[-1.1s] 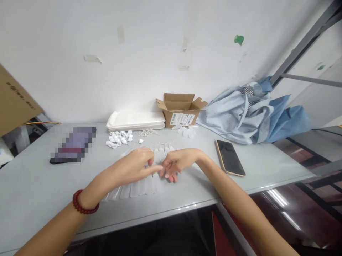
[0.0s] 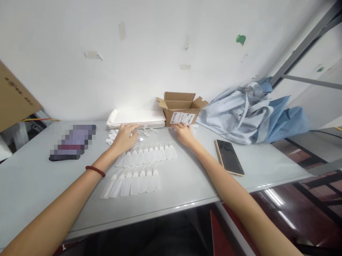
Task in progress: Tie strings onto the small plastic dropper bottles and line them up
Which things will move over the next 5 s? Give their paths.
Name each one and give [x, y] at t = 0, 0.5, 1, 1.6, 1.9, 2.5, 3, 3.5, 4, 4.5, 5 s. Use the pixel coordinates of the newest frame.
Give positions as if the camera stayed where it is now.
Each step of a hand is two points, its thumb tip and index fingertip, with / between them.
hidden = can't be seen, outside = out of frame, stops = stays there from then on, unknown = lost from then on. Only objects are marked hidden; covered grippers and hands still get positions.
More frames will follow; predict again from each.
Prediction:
small translucent dropper bottle: hidden hidden [178, 129] [169, 133] [164, 136] [163, 137] [159, 136] [156, 139] [154, 142] [152, 140] [156, 142]
left hand: [137, 132]/[142, 127] [138, 133]/[143, 128] [138, 134]/[144, 129] [143, 137]/[148, 130] [145, 138]/[151, 131] [149, 142]/[157, 135] [153, 145]/[160, 142] [154, 138]/[157, 140] [157, 139]/[158, 147] [153, 137]/[158, 134] [156, 148]/[159, 133]
right hand: [179, 131]/[172, 127] [182, 134]/[173, 130] [183, 134]/[173, 129] [166, 132]/[162, 129] [159, 138]/[157, 130] [158, 138]/[157, 135] [159, 134]/[158, 134] [156, 138]/[157, 138] [151, 148]/[153, 141] [153, 145]/[154, 130] [153, 141]/[159, 136]

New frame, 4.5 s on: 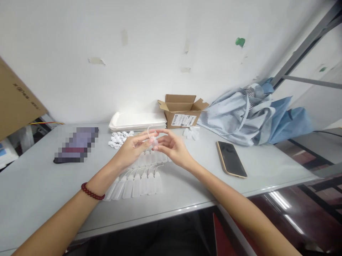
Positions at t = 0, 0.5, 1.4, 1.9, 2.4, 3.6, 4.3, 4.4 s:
small translucent dropper bottle: [154, 142] [158, 144] [165, 181] stops
small translucent dropper bottle: hidden hidden hidden hidden hidden [180, 132] [167, 138] [166, 138]
left hand: [155, 139]/[160, 136] [158, 151]/[160, 135] [168, 191]/[168, 178] [167, 194]/[165, 180] [144, 139]/[144, 141] [137, 134]/[145, 130] [142, 137]/[150, 133] [142, 138]/[150, 133]
right hand: [154, 148]/[156, 133] [155, 143]/[161, 138] [174, 175]/[168, 178] [172, 177]/[169, 179] [174, 137]/[174, 141] [179, 133]/[176, 133] [163, 139]/[166, 138] [163, 139]/[166, 138]

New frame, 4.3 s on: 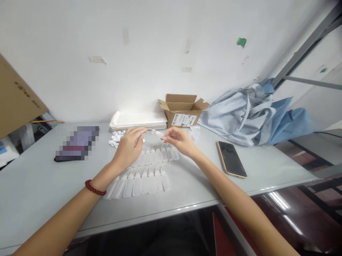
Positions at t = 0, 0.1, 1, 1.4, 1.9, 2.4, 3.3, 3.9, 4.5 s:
small translucent dropper bottle: [167, 137] [167, 137] [158, 141] [159, 142] [158, 142] [159, 143] [161, 148] [173, 179] [172, 178]
left hand: [142, 137]/[150, 132] [143, 137]/[151, 132] [149, 142]/[155, 141] [153, 143]/[156, 136] [156, 143]/[154, 144] [157, 143]/[157, 142] [163, 157]/[166, 141] [178, 191]/[174, 178] [176, 188]/[173, 175]
right hand: [163, 138]/[166, 138] [163, 138]/[166, 138] [160, 148]/[154, 134] [159, 148]/[154, 138] [160, 146]/[153, 138] [156, 151]/[159, 140] [155, 148]/[162, 143] [175, 175]/[179, 179] [174, 175]/[176, 176]

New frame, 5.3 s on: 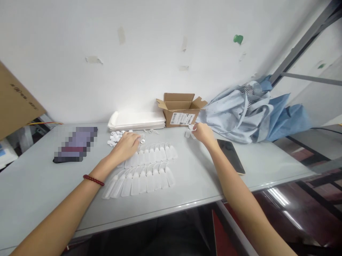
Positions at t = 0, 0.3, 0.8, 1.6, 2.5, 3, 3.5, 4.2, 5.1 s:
small translucent dropper bottle: [191, 128] [191, 133] [167, 137] [158, 140] [157, 140] [158, 142] [166, 160] [177, 176] [176, 174]
left hand: [139, 139]/[142, 139] [137, 137]/[143, 133] [144, 139]/[152, 138] [150, 142]/[156, 142] [158, 146]/[156, 136] [159, 150]/[159, 136] [170, 167]/[169, 154] [182, 188]/[176, 173] [181, 176]/[176, 165]
right hand: [194, 132]/[194, 130] [193, 134]/[193, 132] [165, 140]/[163, 137] [161, 143]/[154, 137] [158, 140]/[154, 138] [159, 139]/[152, 140] [168, 155]/[170, 163] [179, 170]/[182, 173] [177, 161]/[182, 165]

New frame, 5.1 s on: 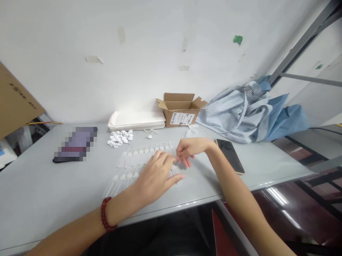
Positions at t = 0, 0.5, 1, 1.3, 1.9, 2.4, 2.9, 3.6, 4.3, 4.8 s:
small translucent dropper bottle: [188, 133] [190, 132] [188, 131] [172, 132] [162, 141] [160, 140] [158, 140] [164, 144] [183, 172] [184, 171]
left hand: [182, 175]/[176, 164] [143, 133]/[147, 136] unknown
right hand: [177, 161]/[182, 164] [187, 133]/[187, 133] [187, 132]/[186, 133] [171, 135]/[169, 130] [161, 146]/[159, 138] [160, 145]/[159, 137] [158, 143]/[157, 134] [167, 144]/[161, 141] [190, 168]/[188, 171] [184, 160]/[188, 163]

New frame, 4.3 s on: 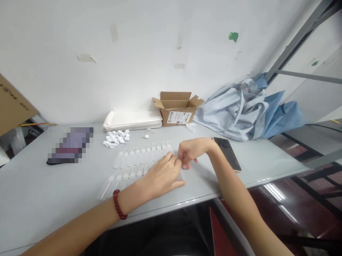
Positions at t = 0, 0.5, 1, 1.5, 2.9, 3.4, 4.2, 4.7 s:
small translucent dropper bottle: [190, 128] [190, 128] [190, 126] [189, 127] [152, 140] [156, 137] [173, 146] [174, 149]
left hand: [185, 184]/[180, 171] [184, 174]/[177, 163] [145, 135]/[152, 135] [133, 128]/[142, 123] [150, 137]/[147, 135] [155, 143]/[156, 133] [181, 154]/[173, 144] [180, 156]/[173, 148]
right hand: [186, 167]/[184, 170] [181, 159]/[184, 162] [193, 127]/[191, 122] [191, 130]/[189, 125] [154, 147]/[151, 136] [156, 141]/[155, 134] [174, 145]/[178, 147] [174, 148]/[177, 150]

